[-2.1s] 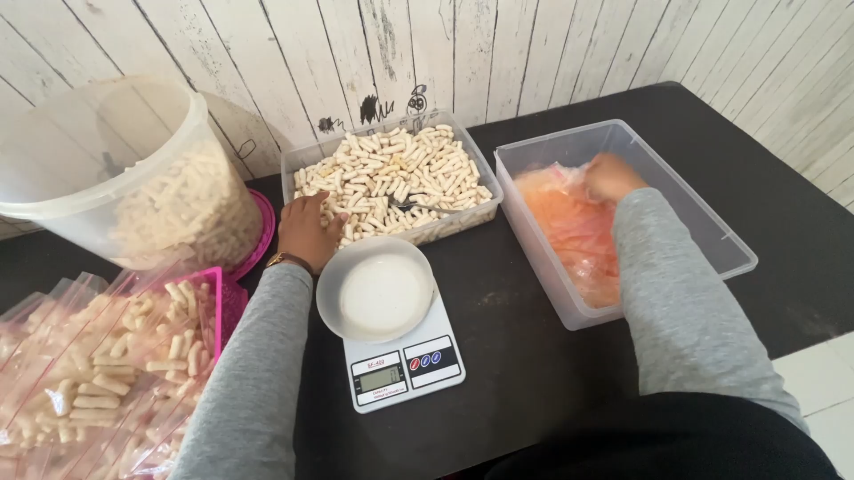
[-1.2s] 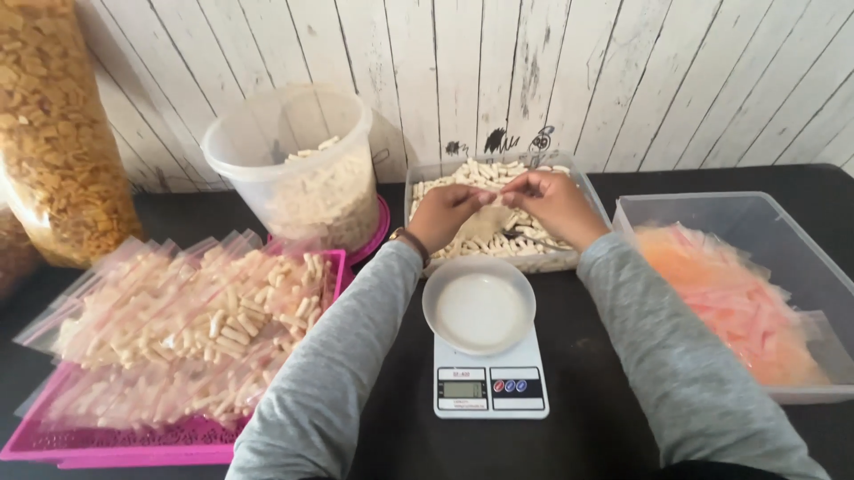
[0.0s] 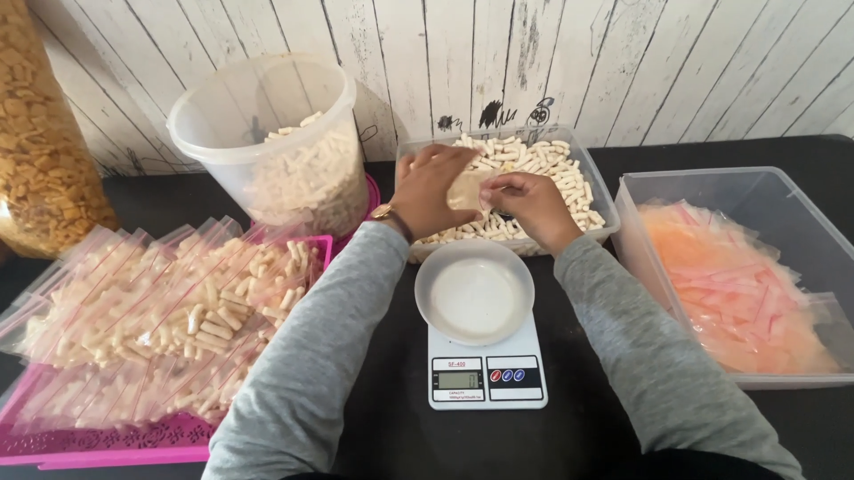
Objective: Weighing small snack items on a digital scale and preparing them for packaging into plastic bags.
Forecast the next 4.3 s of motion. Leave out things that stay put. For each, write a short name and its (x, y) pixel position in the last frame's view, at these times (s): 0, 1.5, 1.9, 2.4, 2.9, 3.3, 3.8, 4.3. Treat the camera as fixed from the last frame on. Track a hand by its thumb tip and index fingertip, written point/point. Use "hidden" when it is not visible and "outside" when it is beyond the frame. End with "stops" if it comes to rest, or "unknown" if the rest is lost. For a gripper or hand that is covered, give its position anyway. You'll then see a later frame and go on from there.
metal spoon: (504, 213) (504, 194) (485, 205) (570, 166) (535, 208) (529, 190) (511, 158) (528, 212)
small clear zip bag: (467, 191) (442, 194) (438, 194) (449, 202) (459, 212) (461, 211) (444, 199) (449, 204)
left hand: (477, 217)/(481, 153) (463, 207)/(442, 173) (457, 196)/(435, 171) (467, 217)/(451, 182) (472, 229)/(462, 196) (471, 229)/(462, 198) (468, 209)/(447, 181) (468, 218)/(453, 186)
right hand: (480, 194)/(483, 181) (527, 172)/(524, 175) (505, 200)/(495, 196) (592, 149)/(593, 157) (561, 181)/(546, 200) (587, 156)/(564, 173) (555, 131)/(540, 147) (548, 186)/(537, 201)

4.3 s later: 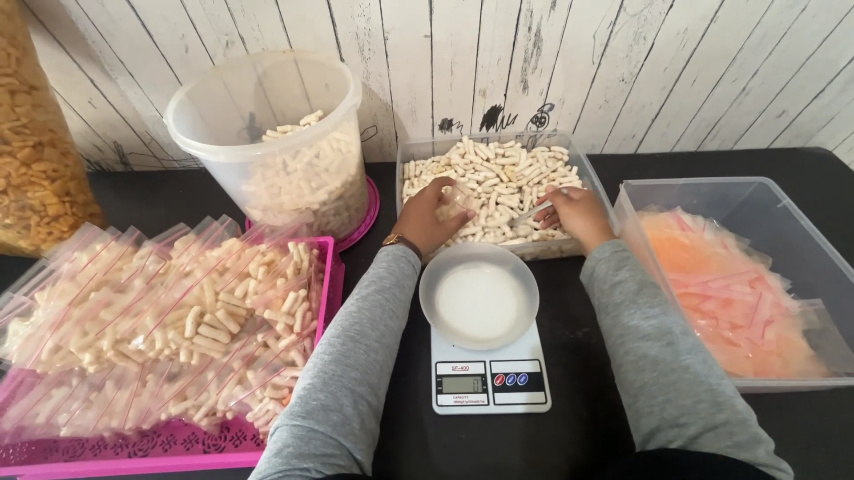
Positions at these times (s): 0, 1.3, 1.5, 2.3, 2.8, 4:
metal spoon: (531, 212) (498, 169) (532, 173) (532, 192) (497, 169) (529, 211)
left hand: (472, 217)/(456, 185) (471, 222)/(451, 193) (465, 202)/(441, 171) (470, 215)/(449, 186) (468, 215)/(448, 190) (473, 222)/(457, 191)
right hand: (550, 187)/(538, 202) (539, 131)/(526, 150) (557, 143)/(553, 157) (573, 169)/(555, 182) (525, 136)/(518, 153) (556, 186)/(541, 200)

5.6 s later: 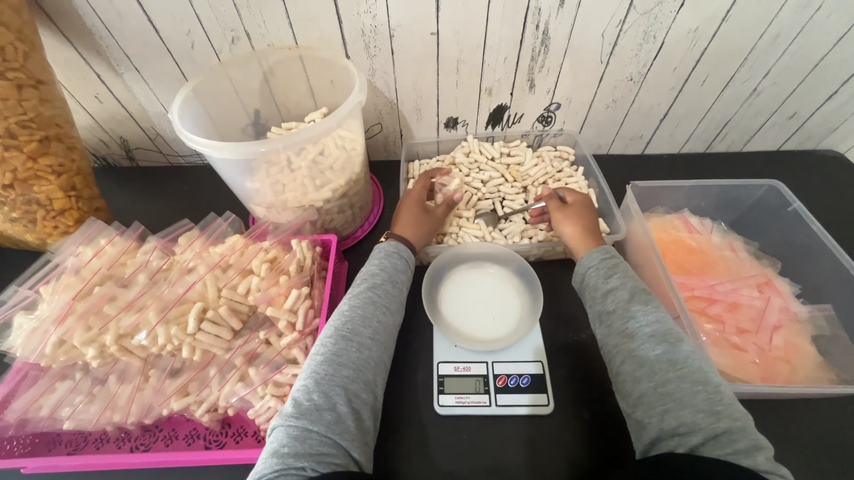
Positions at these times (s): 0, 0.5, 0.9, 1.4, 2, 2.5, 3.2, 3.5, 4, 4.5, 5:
metal spoon: (514, 212) (533, 215) (577, 233) stops
small clear zip bag: (444, 191) (446, 194) (485, 202) (486, 214) (487, 216) (485, 215) (488, 219) (484, 215) (485, 207) (483, 250) (492, 276)
left hand: (462, 197)/(449, 171) (442, 171)/(443, 168) (489, 189)/(489, 181) (488, 210)/(488, 193) (485, 206)/(481, 201) (478, 201)/(473, 197) (484, 211)/(482, 201) (479, 201)/(477, 198) (469, 184)/(468, 179) (451, 234)/(441, 214) (419, 252)/(413, 250)
right hand: (548, 189)/(536, 201) (587, 202)/(590, 196) (494, 206)/(496, 196) (495, 210)/(495, 203) (498, 205)/(495, 205) (503, 203)/(497, 201) (496, 203)/(492, 196) (499, 203)/(499, 198) (508, 189)/(508, 182) (526, 229)/(527, 214) (598, 256)/(585, 239)

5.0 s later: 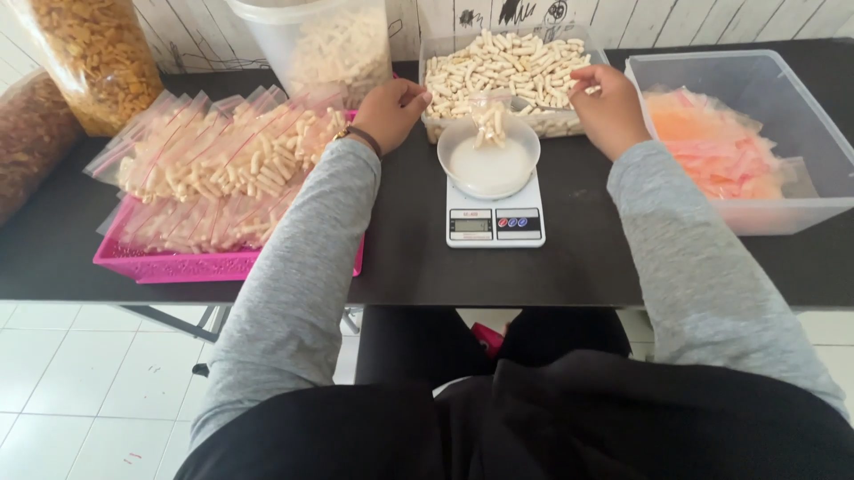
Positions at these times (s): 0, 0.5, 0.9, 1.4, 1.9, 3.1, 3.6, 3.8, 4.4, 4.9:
small clear zip bag: (490, 121) (490, 121) (493, 124) (481, 120) (346, 147) hidden hidden hidden hidden hidden
left hand: (428, 93)/(424, 100) (451, 97)/(442, 106) (464, 122)/(457, 122) (442, 125)/(437, 110) (329, 128)/(322, 120) (290, 100)/(286, 96) (436, 110)/(438, 104) (456, 99)/(461, 95) (463, 94)/(465, 94) (458, 77)/(462, 87)
right hand: (578, 89)/(569, 79) (573, 94)/(565, 91) (527, 110)/(530, 98) (497, 101)/(501, 96) (368, 118)/(365, 108) (402, 127)/(396, 120) (689, 85)/(688, 90) (670, 121)/(693, 125) (681, 143)/(706, 134) (759, 89)/(771, 79)

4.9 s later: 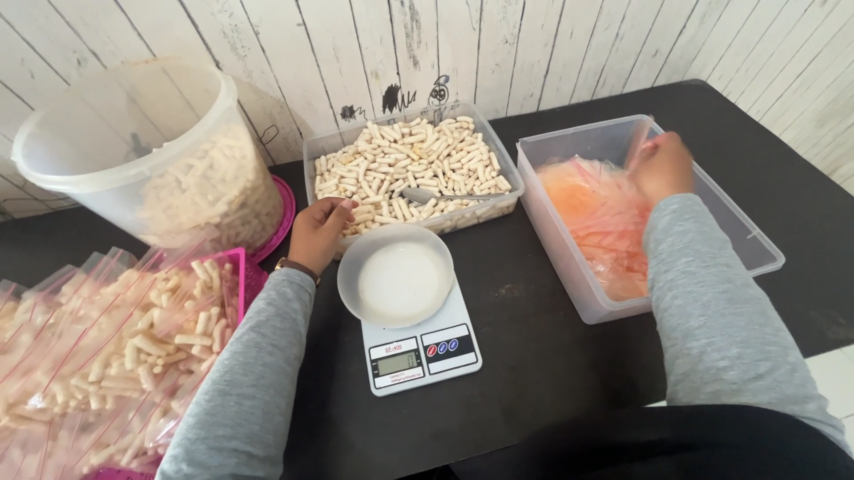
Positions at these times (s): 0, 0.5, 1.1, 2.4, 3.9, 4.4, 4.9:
small clear zip bag: (638, 149) (590, 197) (553, 137) (390, 197) (368, 183) (362, 189) (360, 189)
left hand: (348, 202)/(356, 210) (349, 204)/(355, 213) (361, 197)/(363, 190) (390, 190)/(382, 189) (384, 198)/(370, 160) (383, 203)/(363, 166) (382, 203)/(362, 168)
right hand: (645, 158)/(652, 147) (612, 197)/(589, 185) (557, 127)/(561, 103) (405, 185)/(393, 180) (412, 175)/(406, 165) (466, 199)/(472, 198) (478, 186)/(484, 188)

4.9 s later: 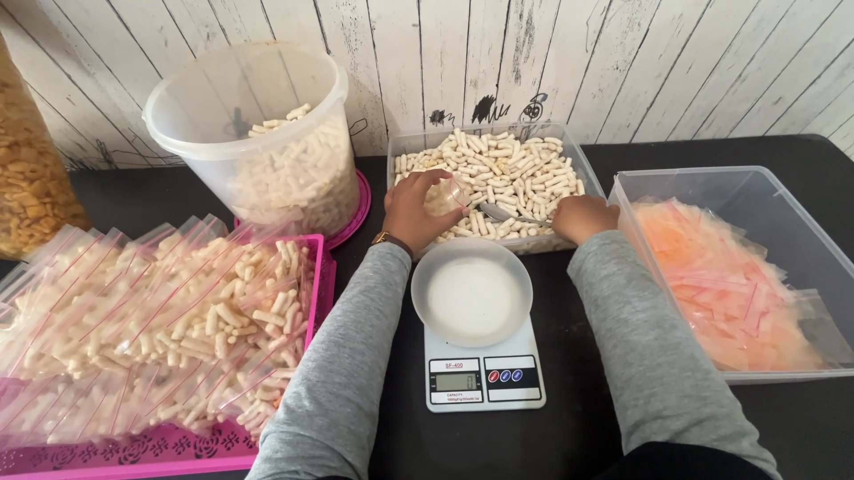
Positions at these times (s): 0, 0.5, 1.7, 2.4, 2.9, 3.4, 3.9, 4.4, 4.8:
metal spoon: (515, 217) (522, 182) (529, 187) (527, 171) (521, 207) (531, 185) (498, 168) (497, 166) (531, 183)
small clear zip bag: (444, 197) (443, 196) (451, 202) (441, 191) (445, 196) (450, 198) (448, 201) (450, 201) (426, 173)
left hand: (464, 214)/(450, 177) (463, 214)/(450, 177) (472, 221)/(452, 188) (462, 206)/(440, 178) (465, 211)/(447, 181) (470, 218)/(450, 186) (470, 216)/(451, 188) (468, 220)/(450, 185) (443, 179)/(423, 159)
right hand: (560, 213)/(563, 215) (549, 173)/(546, 172) (583, 159)/(560, 172) (572, 154)/(556, 162) (543, 184)/(526, 197) (582, 161)/(559, 173) (522, 131)/(511, 152) (532, 132)/(519, 152) (575, 165)/(560, 176)

